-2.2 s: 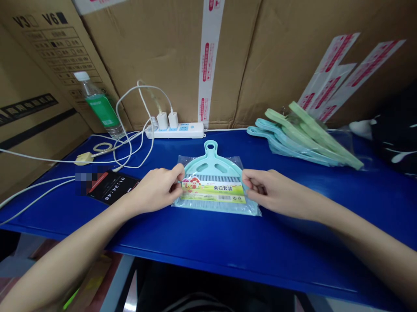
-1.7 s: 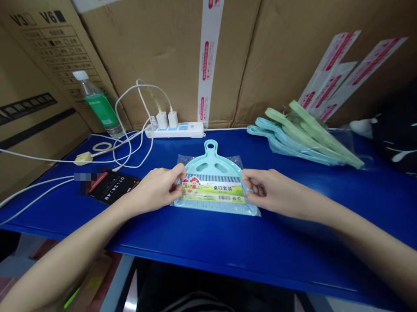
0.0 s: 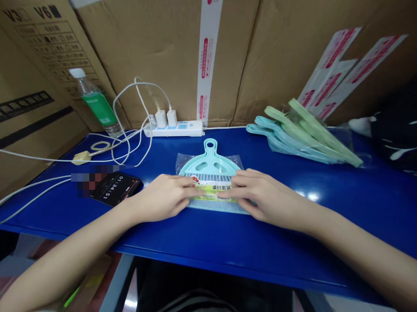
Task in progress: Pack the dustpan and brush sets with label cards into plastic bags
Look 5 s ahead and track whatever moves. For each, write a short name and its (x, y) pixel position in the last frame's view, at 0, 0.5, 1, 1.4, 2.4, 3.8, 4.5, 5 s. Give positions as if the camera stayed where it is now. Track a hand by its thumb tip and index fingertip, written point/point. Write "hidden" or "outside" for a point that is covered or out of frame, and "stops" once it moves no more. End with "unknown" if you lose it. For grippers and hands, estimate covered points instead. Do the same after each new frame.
left hand: (184, 195)/(206, 196) (186, 196)/(209, 194) (186, 197)/(207, 195) (184, 196)/(201, 197) (178, 186)/(187, 196) (175, 189)/(177, 189) stops
right hand: (234, 193)/(216, 200) (232, 194)/(210, 198) (234, 194)/(217, 201) (236, 194)/(223, 204) (248, 191)/(241, 207) (250, 192)/(251, 189) (249, 190)/(254, 188) (249, 188)/(253, 187)

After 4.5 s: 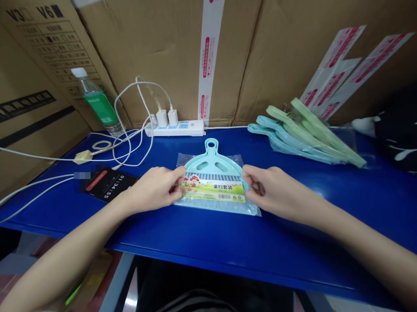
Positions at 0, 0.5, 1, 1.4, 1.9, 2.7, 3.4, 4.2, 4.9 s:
light blue dustpan: (212, 179) (212, 179) (212, 179) (212, 179) (212, 179) (211, 180) (212, 181) (220, 175) (198, 162)
light blue hand brush: (212, 173) (212, 174) (212, 174) (212, 174) (212, 174) (211, 174) (211, 175) (217, 169) (195, 158)
yellow printed label card: (212, 190) (212, 189) (212, 189) (212, 190) (212, 189) (211, 190) (211, 189) (224, 185) (207, 165)
clear plastic bag: (213, 183) (213, 183) (214, 183) (213, 183) (214, 183) (212, 184) (212, 184) (222, 179) (200, 165)
stack of bagged green and blue dustpan sets: (308, 137) (308, 137) (308, 137) (308, 137) (308, 137) (308, 137) (308, 137) (306, 134) (287, 136)
left hand: (175, 187)/(175, 189) (177, 186)/(175, 188) (177, 184)/(176, 186) (175, 184)/(176, 185) (175, 184)/(175, 186) (173, 181)/(174, 181) (177, 170)/(173, 173) (190, 192)/(202, 182) (189, 184)/(190, 172)
right hand: (251, 190)/(256, 188) (251, 188)/(254, 187) (249, 186)/(253, 185) (239, 188)/(253, 187) (249, 194)/(252, 190) (251, 167)/(260, 177) (269, 165)/(269, 168) (281, 143)/(288, 128) (277, 139)/(271, 136)

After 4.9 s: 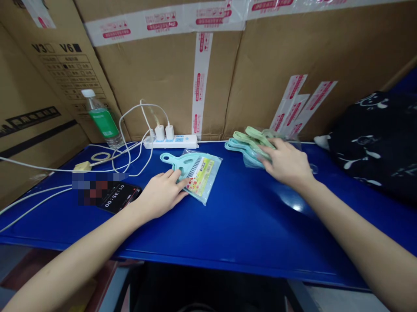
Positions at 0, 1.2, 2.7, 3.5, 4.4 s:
light blue dustpan: (194, 172) (186, 165) stops
light blue hand brush: (192, 168) (184, 163) stops
yellow printed label card: (201, 174) (194, 165) stops
clear plastic bag: (195, 174) (186, 167) stops
stack of bagged green and blue dustpan sets: (265, 150) (242, 159) (246, 162) stops
left hand: (186, 191)/(187, 180) (180, 181)/(185, 172) (192, 199)/(180, 207) (188, 199)/(180, 207) (188, 200)/(179, 208)
right hand: (257, 153)/(253, 150) (231, 170)/(229, 147) (216, 194)/(225, 203) (224, 195)/(226, 204) (223, 193)/(227, 201)

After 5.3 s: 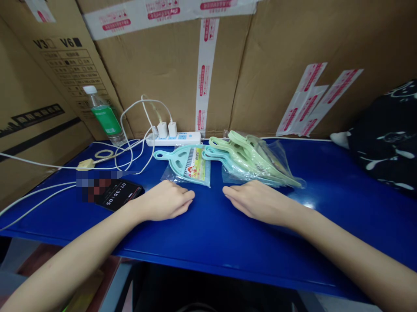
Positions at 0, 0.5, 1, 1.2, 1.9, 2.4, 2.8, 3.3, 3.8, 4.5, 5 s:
stack of bagged green and blue dustpan sets: (253, 160) (253, 160) (253, 160) (253, 160) (253, 160) (253, 160) (253, 160) (253, 160) (253, 160) (261, 162) (270, 160)
right hand: (228, 197)/(233, 205) (229, 197)/(233, 205) (231, 197)/(232, 204) (232, 197)/(225, 199) (229, 197)/(226, 201) (229, 197)/(225, 201) (229, 197)/(226, 201) (229, 197)/(224, 201) (224, 179)/(217, 172) (240, 169)/(223, 162) (245, 166)/(229, 157)

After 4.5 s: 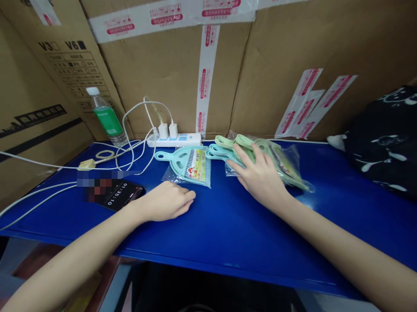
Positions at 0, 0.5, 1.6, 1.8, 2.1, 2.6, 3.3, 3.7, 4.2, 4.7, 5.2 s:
light blue dustpan: (190, 164) (190, 164) (193, 173) (195, 184) (195, 193) (198, 200) (199, 204) stops
light blue hand brush: (187, 162) (187, 162) (191, 171) (192, 182) (192, 191) (194, 198) (193, 201) stops
yellow printed label card: (198, 165) (198, 165) (203, 174) (207, 184) (208, 194) (211, 201) (210, 207) (210, 208) (210, 207) (217, 206) (237, 169)
clear plastic bag: (189, 166) (189, 166) (194, 174) (196, 185) (196, 195) (199, 203) (207, 208) (208, 210) stops
stack of bagged green and blue dustpan sets: (261, 163) (269, 161) (276, 156) stops
left hand: (190, 201)/(182, 208) (190, 201)/(182, 208) (194, 196)/(200, 196) (201, 213)/(206, 216) (202, 225)/(205, 235) (199, 236)/(204, 251) (197, 242)/(202, 254) (201, 216)/(204, 222) (203, 217)/(204, 223) (203, 218)/(203, 224) (201, 220)/(200, 224)
right hand: (240, 171)/(224, 163) (244, 167)/(229, 159) (216, 202)/(201, 187) (215, 217)/(202, 207) (216, 233)/(212, 230) (212, 236)/(213, 245) (224, 210)/(238, 221) (224, 206)/(238, 208) (220, 198)/(218, 200) (220, 204)/(210, 183) (245, 171)/(230, 158)

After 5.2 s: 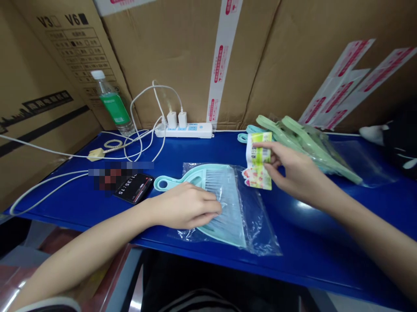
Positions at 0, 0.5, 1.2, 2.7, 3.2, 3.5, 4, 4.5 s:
light blue dustpan: (213, 200) (212, 200) (212, 202) (224, 183) (223, 187) (228, 184) (232, 180) (238, 177)
light blue hand brush: (207, 197) (205, 197) (204, 197) (219, 180) (218, 184) (223, 182) (232, 182) (241, 189)
yellow printed label card: (259, 160) (206, 151) stops
clear plastic bag: (225, 205) (225, 207) (223, 208) hidden (116, 149) stops
left hand: (215, 214)/(213, 217) (214, 213)/(213, 217) (191, 173)/(184, 172) unknown
right hand: (266, 163)/(248, 148) (208, 146)/(203, 148) (245, 188)/(241, 182) (250, 180)/(237, 162) (246, 185)/(233, 167) (248, 182)/(233, 167) (226, 208)/(227, 204) (231, 213)/(241, 213)

